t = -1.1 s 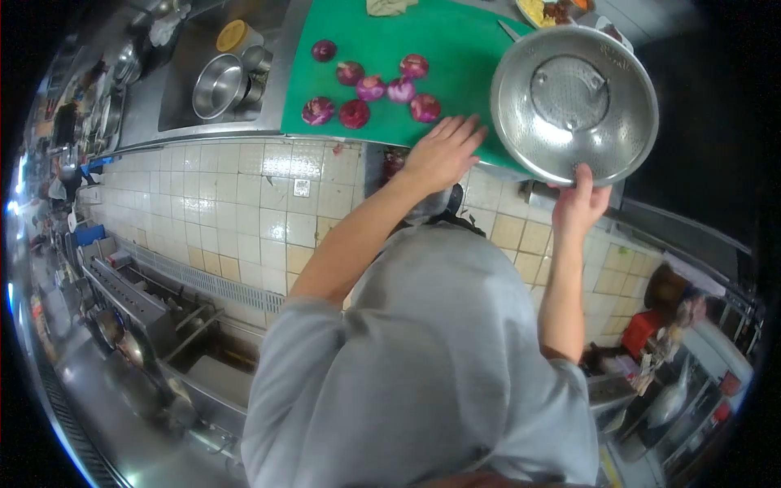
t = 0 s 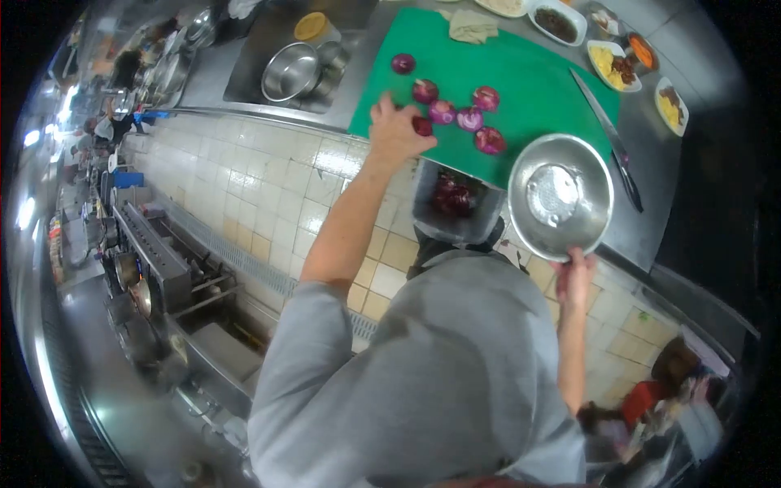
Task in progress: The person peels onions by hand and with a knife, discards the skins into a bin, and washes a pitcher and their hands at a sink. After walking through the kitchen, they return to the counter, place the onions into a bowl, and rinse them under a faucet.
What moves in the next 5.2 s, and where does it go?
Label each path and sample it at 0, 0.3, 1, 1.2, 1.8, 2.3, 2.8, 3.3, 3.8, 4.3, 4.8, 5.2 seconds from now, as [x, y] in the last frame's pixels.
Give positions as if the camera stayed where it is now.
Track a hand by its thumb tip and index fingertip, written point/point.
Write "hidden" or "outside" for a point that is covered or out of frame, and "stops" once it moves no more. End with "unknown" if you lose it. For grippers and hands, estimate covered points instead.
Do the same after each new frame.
steel colander bowl: [560, 198] [550, 198] [557, 202] [558, 196] [550, 191] [549, 193] [544, 190] [535, 194] [532, 203] [561, 222] [386, 187] [254, 163]
small dark red onion: [403, 63] [403, 63] [403, 63] [403, 63] [403, 63] [403, 63] [403, 63] [457, 97] [511, 138] [558, 184] [415, 147] [295, 130]
peeled red onion: [442, 112] [442, 112] [442, 112] [442, 112] [442, 112] [497, 166] [543, 221] [537, 224] [535, 231] [558, 251] [396, 216] [296, 178]
pale purple peeled onion: [470, 118] [470, 118] [502, 139] [511, 145] [535, 163] [530, 166] [523, 164] [515, 174] [527, 189] [538, 204] [376, 171] [266, 157]
peeled red onion: [486, 99] [486, 99] [491, 99] [502, 96] [533, 138] [556, 174] [550, 173] [542, 177] hidden hidden hidden [275, 143]
peeled red onion: [489, 140] [489, 140] [498, 140] [500, 144] [574, 186] [555, 197] hidden hidden hidden hidden hidden hidden
pale purple peeled onion: [383, 105] [381, 100] [567, 200] [566, 191] [556, 190] [545, 198] [539, 197] [532, 203] [526, 212] [552, 229] [360, 193] [235, 172]
dark red onion: [422, 126] [407, 113] [571, 229] [576, 220] [574, 210] [572, 206] [564, 203] [560, 206] [555, 209] [578, 231] [401, 191] [265, 155]
left hand: [432, 140]/[418, 116] [419, 129]/[405, 105] [509, 145]/[497, 112] [507, 154]/[505, 126] [518, 114]/[515, 84] [516, 131]/[493, 78] [451, 97]/[446, 73] [437, 66]/[426, 38] [517, 190]/[526, 157] [483, 200]/[487, 184] [323, 198]/[336, 167] [228, 193]/[231, 173]
right hand: [573, 246]/[576, 236] [558, 251]/[557, 238] [567, 252]/[563, 239] [567, 248]/[563, 234] [565, 241]/[561, 227] [562, 243]/[559, 227] [558, 241]/[555, 226] [555, 243]/[551, 227] [552, 251]/[547, 235] [571, 273]/[573, 256] [423, 234]/[430, 217] [287, 188]/[293, 174]

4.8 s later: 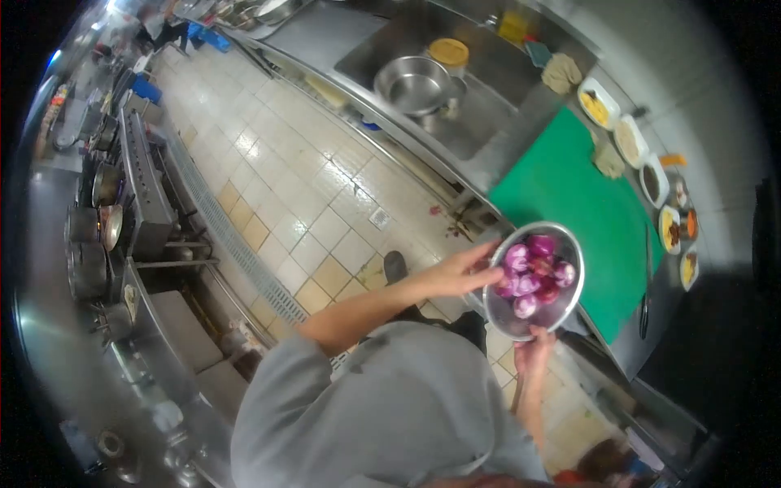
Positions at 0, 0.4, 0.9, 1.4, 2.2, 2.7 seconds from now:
steel colander bowl: [533, 281] [411, 184] [447, 144] [486, 113] [483, 104] [475, 71]
small dark red onion: [542, 245] [414, 153] [453, 124] [486, 89] [495, 76] hidden
peeled red onion: [525, 306] [426, 218] [453, 186] [485, 133] [481, 99] [468, 85]
pale purple peeled onion: [519, 257] [385, 168] [424, 126] [470, 98] [476, 92] hidden
peeled red onion: hidden [426, 170] [462, 142] [494, 107] [497, 82] hidden
pale purple peeled onion: [527, 283] [408, 192] [441, 152] [482, 119] [479, 106] [468, 70]
dark red onion: [548, 292] [438, 188] [471, 156] [507, 125] [499, 116] [488, 78]
left hand: [499, 275]/[503, 243] [364, 201]/[370, 175] [396, 123]/[402, 101] [429, 23]/[434, 33] [487, 30]/[496, 35] [497, 39]/[502, 33]
right hand: [533, 326]/[536, 311] [443, 236]/[444, 221] [456, 202]/[457, 191] [489, 146]/[490, 145] [476, 118]/[478, 126] [470, 82]/[474, 88]

